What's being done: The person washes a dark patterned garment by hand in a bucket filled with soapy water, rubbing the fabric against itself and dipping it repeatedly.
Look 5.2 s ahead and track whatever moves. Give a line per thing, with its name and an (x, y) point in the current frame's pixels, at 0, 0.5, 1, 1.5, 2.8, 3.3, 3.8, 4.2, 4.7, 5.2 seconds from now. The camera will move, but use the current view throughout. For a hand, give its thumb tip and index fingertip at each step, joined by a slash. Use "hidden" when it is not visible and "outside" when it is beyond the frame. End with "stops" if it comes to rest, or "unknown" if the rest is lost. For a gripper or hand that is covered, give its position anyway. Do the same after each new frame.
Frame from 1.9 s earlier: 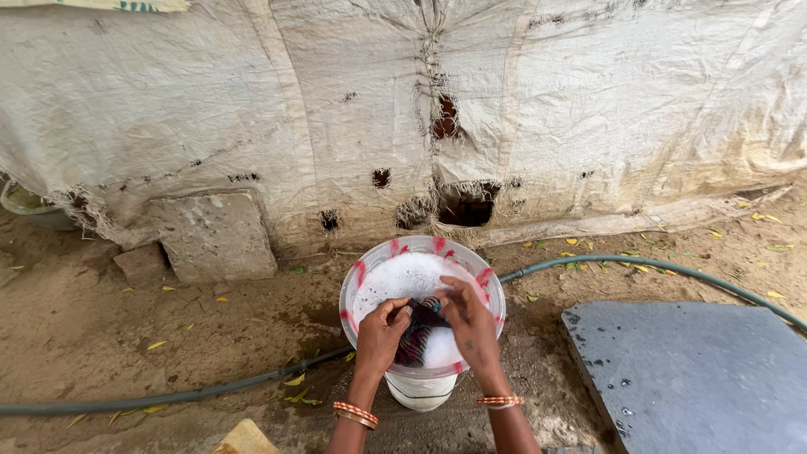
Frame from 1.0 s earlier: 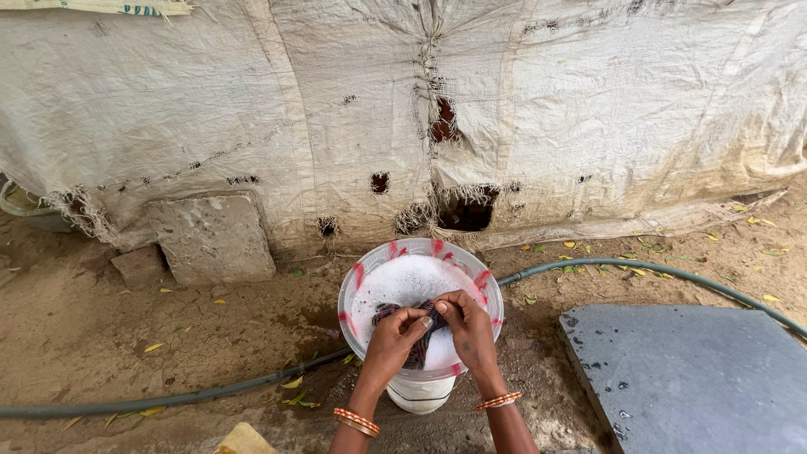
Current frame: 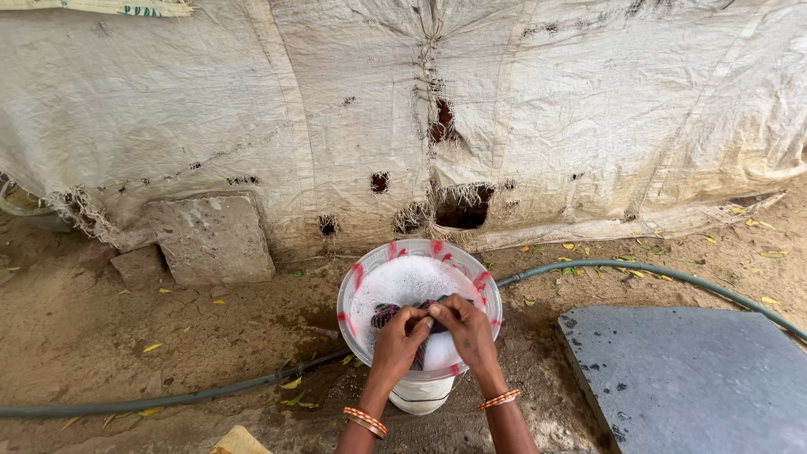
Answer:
dark patterned garment: (420, 323) (424, 293) (414, 314) (422, 303) (419, 315) (422, 311) (419, 332) (406, 315) (416, 320) (419, 318)
left hand: (431, 323)/(427, 323) (409, 274)/(406, 265) (415, 327)/(414, 329) (403, 289)/(409, 282) outside outside outside (393, 376)/(401, 367) (387, 346)/(403, 313) (387, 299)/(407, 291)
right hand: (435, 309)/(437, 318) (455, 262)/(454, 253) (435, 329)/(434, 332) (446, 293)/(443, 283) (431, 331)/(427, 315) (442, 327)/(442, 311) (468, 344)/(462, 331) (432, 346)/(414, 298) (434, 345)/(420, 301) (455, 312)/(439, 296)

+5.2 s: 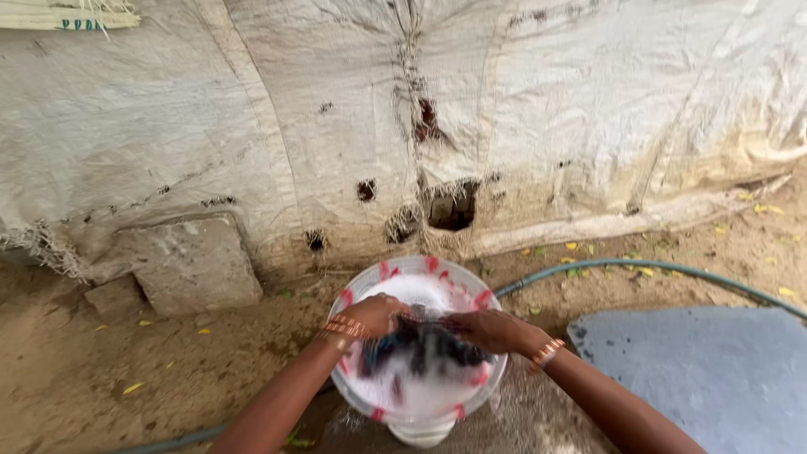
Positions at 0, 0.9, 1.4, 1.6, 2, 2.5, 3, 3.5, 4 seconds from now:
dark patterned garment: (421, 347) (436, 331) (422, 334) (419, 352) (422, 343) (422, 364) (423, 347) (424, 360) (420, 353)
left hand: (385, 327)/(407, 315) (394, 349)/(398, 317) (378, 351)/(394, 309) (396, 391)/(411, 342) (382, 351)/(398, 342) (397, 388)/(415, 331) (379, 352)/(392, 345) (400, 376)/(409, 341) (376, 362)/(391, 348)
right hand: (461, 341)/(441, 322) (447, 294)/(440, 291) (451, 323)/(442, 305) (449, 380)/(423, 338) (452, 335)/(437, 323) (442, 388)/(417, 336) (443, 363)/(430, 325) (444, 391)/(418, 343) (466, 350)/(431, 329)

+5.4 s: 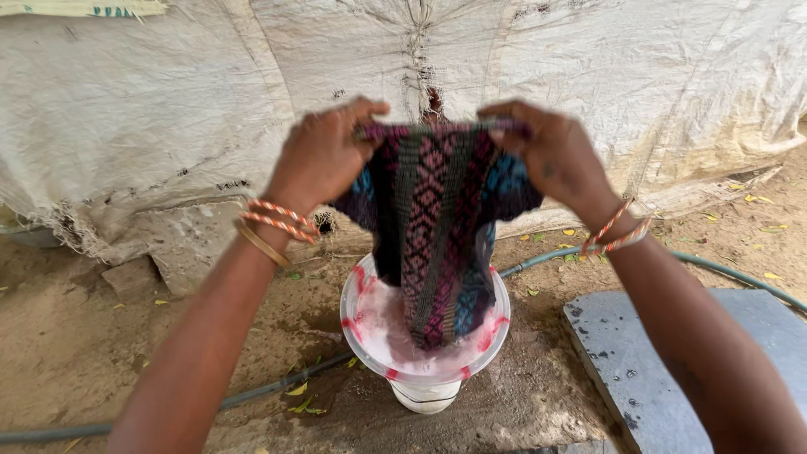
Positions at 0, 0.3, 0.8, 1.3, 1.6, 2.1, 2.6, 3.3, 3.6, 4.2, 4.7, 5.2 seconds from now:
dark patterned garment: (435, 221) (433, 298) (422, 321) (428, 308) (431, 316) (438, 302) (424, 299) (420, 312) (422, 312) (431, 299) (456, 303) (435, 289)
left hand: (383, 144)/(389, 118) (383, 261)/(406, 243) (397, 316)/(398, 293) (401, 271)/(400, 259) (430, 322)/(415, 283) (417, 269)/(419, 271) (419, 284)/(430, 279) (413, 286)/(430, 285) (417, 283)/(429, 279) (391, 264)/(395, 266) (448, 310)/(435, 276) (406, 279)/(400, 274)
right hand: (496, 143)/(485, 126) (470, 273)/(459, 260) (457, 343)/(437, 309) (469, 299)/(472, 279) (444, 355)/(433, 304) (465, 284)/(452, 282) (431, 264)/(423, 258) (420, 293)/(420, 265) (433, 287)/(427, 273) (466, 258)/(471, 276) (479, 292)/(484, 278) (473, 277)/(464, 276)

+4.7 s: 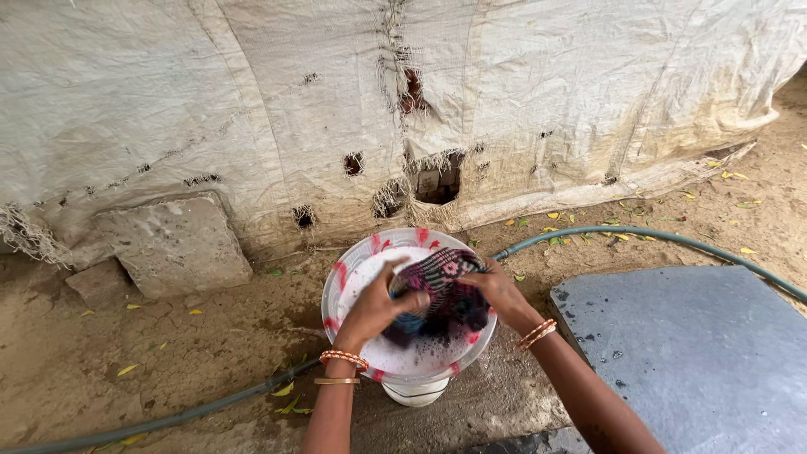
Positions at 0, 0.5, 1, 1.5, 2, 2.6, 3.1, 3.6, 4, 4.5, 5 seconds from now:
dark patterned garment: (438, 293) (414, 279) (407, 271) (397, 285) (410, 266) (409, 298) (406, 274) (404, 297) (410, 289) (417, 287) (415, 305)
left hand: (428, 303)/(414, 266) (383, 270)/(377, 265) (406, 273)/(425, 275) (379, 277)/(398, 268) (404, 242)/(394, 267) (388, 294)/(385, 298) (400, 264)/(367, 273) (394, 308)/(388, 302) (396, 273)/(375, 254) (391, 325)/(406, 291) (386, 270)/(385, 260)
right hand: (461, 279)/(465, 263) (454, 264)/(444, 263) (414, 268)/(430, 254) (395, 280)/(416, 263) (426, 243)/(447, 225) (420, 316)/(428, 309) (425, 270)/(435, 229) (430, 315)/(416, 271) (436, 293)/(421, 268) (428, 315)/(418, 291) (441, 294)/(450, 287)

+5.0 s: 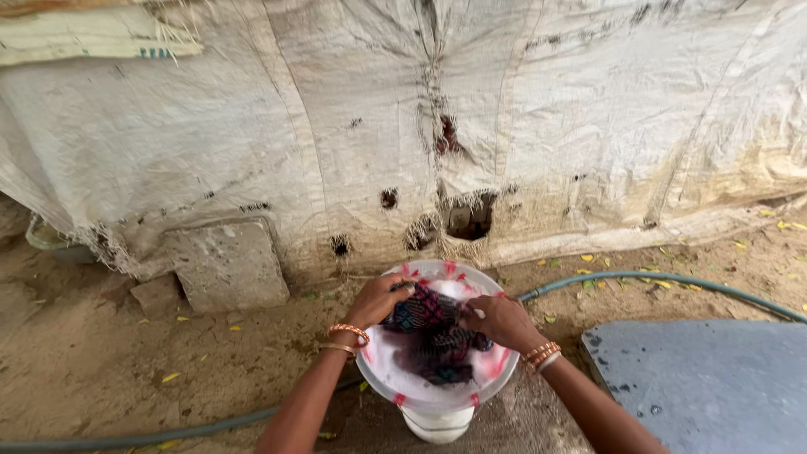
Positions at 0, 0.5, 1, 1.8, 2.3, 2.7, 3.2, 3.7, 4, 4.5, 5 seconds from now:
dark patterned garment: (436, 330) (448, 334) (422, 340) (427, 322) (426, 312) (450, 319) (451, 322) (442, 322) (448, 325) (461, 295) (431, 324)
left hand: (410, 294)/(411, 286) (420, 276)/(430, 297) (408, 266)/(421, 287) (419, 322)/(412, 291) (416, 363)/(415, 348) (444, 348)/(426, 299) (395, 308)/(406, 286) (428, 343)/(436, 315) (432, 310)/(433, 306) (418, 308)/(409, 305) (410, 359)/(428, 312)
right hand: (462, 321)/(472, 316) (455, 275)/(459, 283) (422, 288)/(430, 294) (433, 317)/(434, 294) (444, 360)/(442, 346) (448, 284)/(443, 277) (457, 296)/(451, 275) (447, 349)/(439, 314) (462, 300)/(462, 294) (491, 238)/(476, 229) (447, 367)/(434, 317)

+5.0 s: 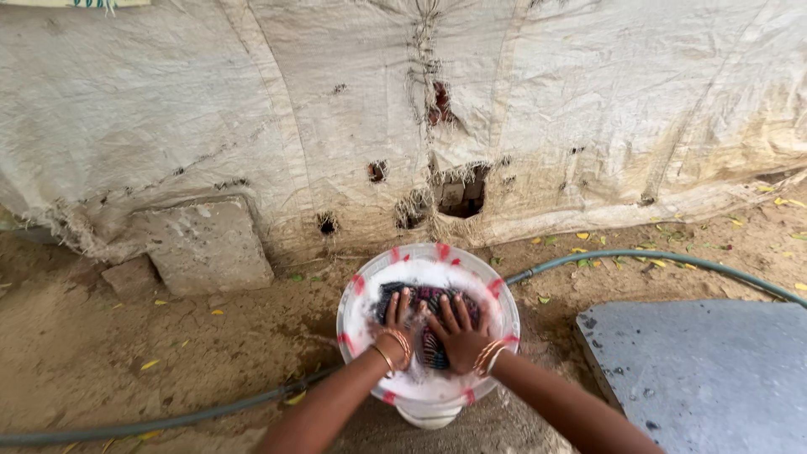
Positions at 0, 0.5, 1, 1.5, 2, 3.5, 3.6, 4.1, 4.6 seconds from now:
dark patterned garment: (426, 320) (440, 318) (420, 293) (419, 291) (430, 302) (419, 278) (418, 268) (431, 274) (418, 288)
left hand: (404, 358)/(423, 307) (375, 302)/(392, 287) (407, 250)/(432, 236) (398, 235)/(418, 223) (405, 260)/(427, 244) (379, 221)/(401, 217) (390, 228)/(411, 227) (413, 235)/(425, 256) (389, 240)/(417, 259)
right hand: (443, 367)/(430, 313) (460, 291)/(445, 278) (446, 222)/(432, 201) (419, 266)/(424, 238) (450, 249)/(437, 226) (447, 272)/(440, 244) (443, 260)/(441, 231) (450, 235)/(459, 211) (432, 256)/(445, 228)

